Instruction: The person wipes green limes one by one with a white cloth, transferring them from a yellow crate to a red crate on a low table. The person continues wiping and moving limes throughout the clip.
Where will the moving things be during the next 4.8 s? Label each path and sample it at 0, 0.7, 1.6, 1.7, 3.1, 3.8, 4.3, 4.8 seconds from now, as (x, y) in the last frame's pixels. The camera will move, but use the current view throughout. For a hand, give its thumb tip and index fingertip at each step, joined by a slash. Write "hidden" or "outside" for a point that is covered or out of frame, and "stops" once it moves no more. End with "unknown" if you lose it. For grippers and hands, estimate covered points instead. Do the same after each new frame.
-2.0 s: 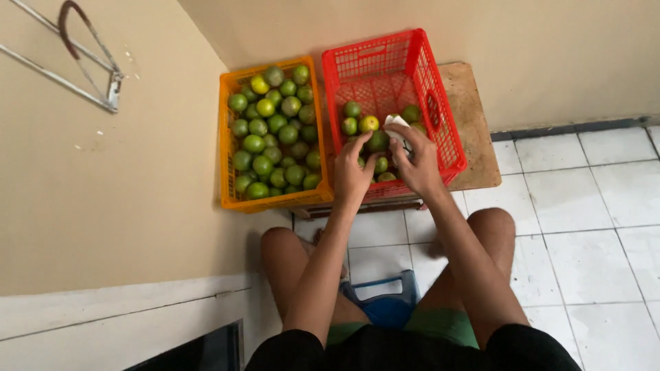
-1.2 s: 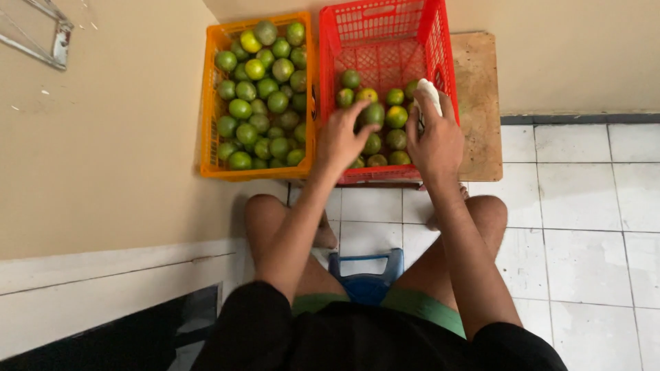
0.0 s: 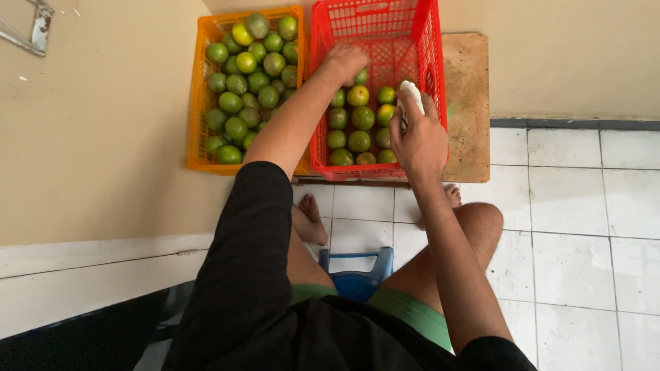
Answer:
white cloth: (409, 99) (411, 99) (412, 98) (412, 99) (409, 97) (406, 96) (398, 98) (396, 104)
green lime: (229, 155) (229, 155) (229, 155) (229, 155) hidden (234, 124) (220, 126) (235, 126)
left hand: (348, 80)/(360, 72) (346, 86)/(354, 71) (352, 86)/(351, 72) (352, 85)/(351, 73) (269, 144)/(262, 130) (248, 128)/(229, 117) (233, 121)/(218, 116) (245, 132)/(217, 120)
right hand: (398, 109)/(397, 93) (399, 110)/(398, 93) (400, 109)/(398, 94) (400, 109)/(398, 94) (401, 104)/(396, 93) (398, 105)/(394, 92) (387, 109)/(384, 94) (385, 119)/(382, 103)

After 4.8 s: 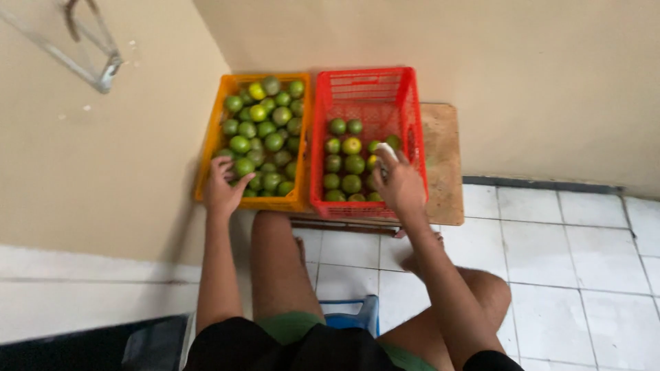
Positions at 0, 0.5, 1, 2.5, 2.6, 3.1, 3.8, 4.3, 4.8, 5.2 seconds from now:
white cloth: (386, 156) (386, 153) (388, 152) (395, 147) (395, 148) (385, 149) (368, 148) (378, 143) stops
green lime: (243, 167) (249, 164) (247, 166) (246, 156) (248, 159) (271, 146) (350, 154) (356, 147) (357, 142) (359, 141)
left hand: (253, 172)/(229, 160) (257, 177)/(233, 167) (257, 175)/(235, 168) (267, 172)/(244, 161) (267, 173)/(244, 162) (285, 163)/(266, 144) (356, 170)/(363, 148) (363, 165)/(361, 138) (365, 161)/(360, 136) (367, 160)/(349, 126)
right hand: (376, 167)/(374, 154) (377, 164)/(374, 151) (379, 162)/(376, 151) (387, 160)/(383, 143) (385, 161)/(380, 146) (376, 166)/(372, 148) (367, 158)/(363, 133) (377, 152)/(372, 133) (376, 153)/(369, 133) (362, 163)/(362, 132)

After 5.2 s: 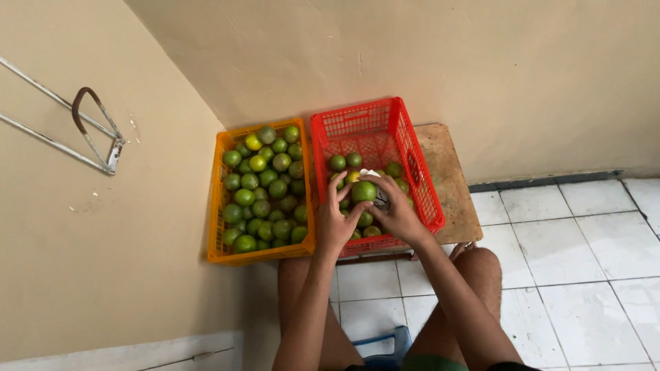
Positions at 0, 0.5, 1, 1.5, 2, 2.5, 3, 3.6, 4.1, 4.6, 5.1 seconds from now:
white cloth: (375, 187) (366, 197) (402, 191) (386, 174) (383, 185) (361, 182) (377, 183) (379, 184) (382, 190) (395, 182) (386, 192)
green lime: (363, 192) (374, 188) hidden hidden hidden (379, 190) hidden hidden hidden hidden hidden
left hand: (371, 203)/(347, 172) (373, 204)/(361, 168) (401, 193)/(419, 184) (371, 179)/(402, 170) (388, 204)/(399, 197) (363, 192)/(380, 177) (377, 200)/(394, 194) (377, 205)/(390, 202) (379, 210)/(390, 206) (390, 199)/(402, 196) (385, 204)/(400, 203)
right hand: (366, 206)/(360, 176) (368, 202)/(371, 171) (378, 196)/(390, 171) (377, 194)/(386, 170) (378, 195)/(381, 184) (367, 202)/(379, 177) (369, 203)/(380, 184) (374, 206)/(385, 189) (373, 203)/(382, 189) (375, 197)/(391, 177) (379, 199)/(390, 181)

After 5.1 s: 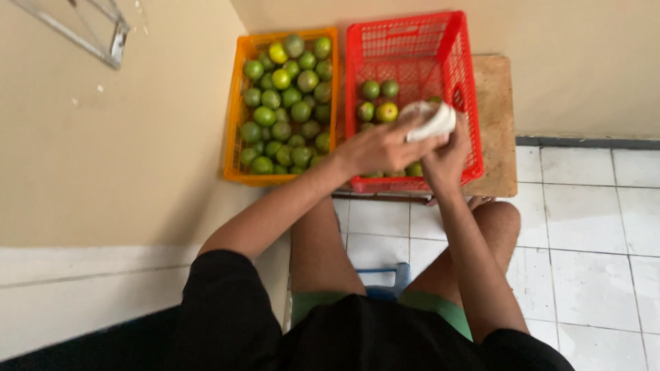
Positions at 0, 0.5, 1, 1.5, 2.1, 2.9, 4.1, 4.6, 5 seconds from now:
white cloth: (431, 122) (421, 112) (408, 104) (405, 120) (409, 126) (405, 125) (411, 107) (413, 114) (398, 117)
green lime: hidden hidden (423, 125) (430, 122) (428, 128) (423, 124) (420, 128) (419, 132) (410, 132)
left hand: (427, 137)/(446, 137) (416, 134)/(435, 132) (399, 129)/(425, 116) (411, 145)/(426, 130) (416, 138)/(424, 103) (416, 135)/(417, 101) (400, 126)/(426, 123) (389, 122)/(430, 120) (397, 117)/(406, 113)
right hand: (420, 130)/(438, 110) (411, 134)/(422, 115) (407, 137)/(425, 108) (416, 134)/(428, 107) (417, 141)/(436, 108) (415, 141)/(432, 109) (405, 138)/(423, 109) (405, 145)/(417, 116) (402, 144)/(411, 115)

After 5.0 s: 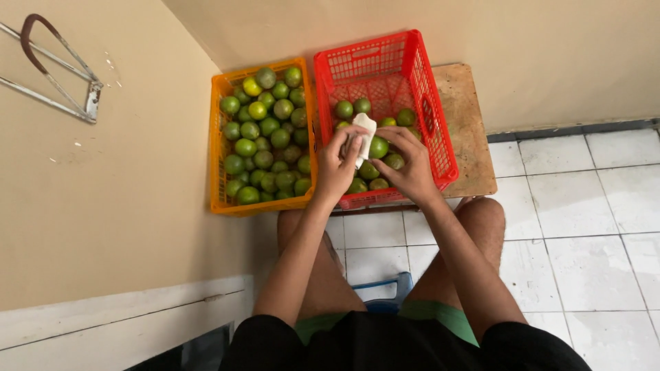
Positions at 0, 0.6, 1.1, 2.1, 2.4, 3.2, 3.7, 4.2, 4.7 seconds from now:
white cloth: (362, 135) (376, 141) (380, 141) (386, 141) (384, 137) (385, 140) (387, 142) (376, 134) (373, 139)
green lime: (376, 147) (392, 143) hidden hidden hidden hidden hidden hidden hidden
left hand: (360, 136)/(369, 130) (374, 152)/(386, 129) (377, 156)/(400, 141) (385, 158)/(405, 155) (378, 154)/(396, 149) (385, 158)/(400, 152) (381, 161)/(403, 159) (381, 151)/(392, 132) (370, 151)/(389, 145)

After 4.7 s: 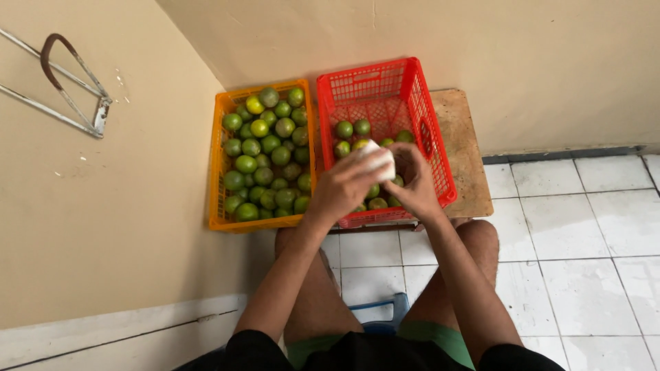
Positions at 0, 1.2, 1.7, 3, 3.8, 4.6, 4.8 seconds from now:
white cloth: (378, 162) (391, 161) (383, 161) (342, 170) (342, 167) stops
green lime: hidden hidden hidden (384, 118) (375, 134) stops
left hand: (375, 173)/(395, 168) (388, 174)/(403, 174) (385, 179)/(396, 174) (349, 179)/(357, 168) (346, 175)/(354, 164) (350, 169)/(357, 158) (347, 169)/(352, 156)
right hand: (376, 181)/(387, 147) (379, 175)/(391, 142) (374, 180)/(386, 147) (382, 127)/(380, 108) (381, 125)/(370, 107) (403, 160)/(401, 158) (403, 160)/(401, 160)

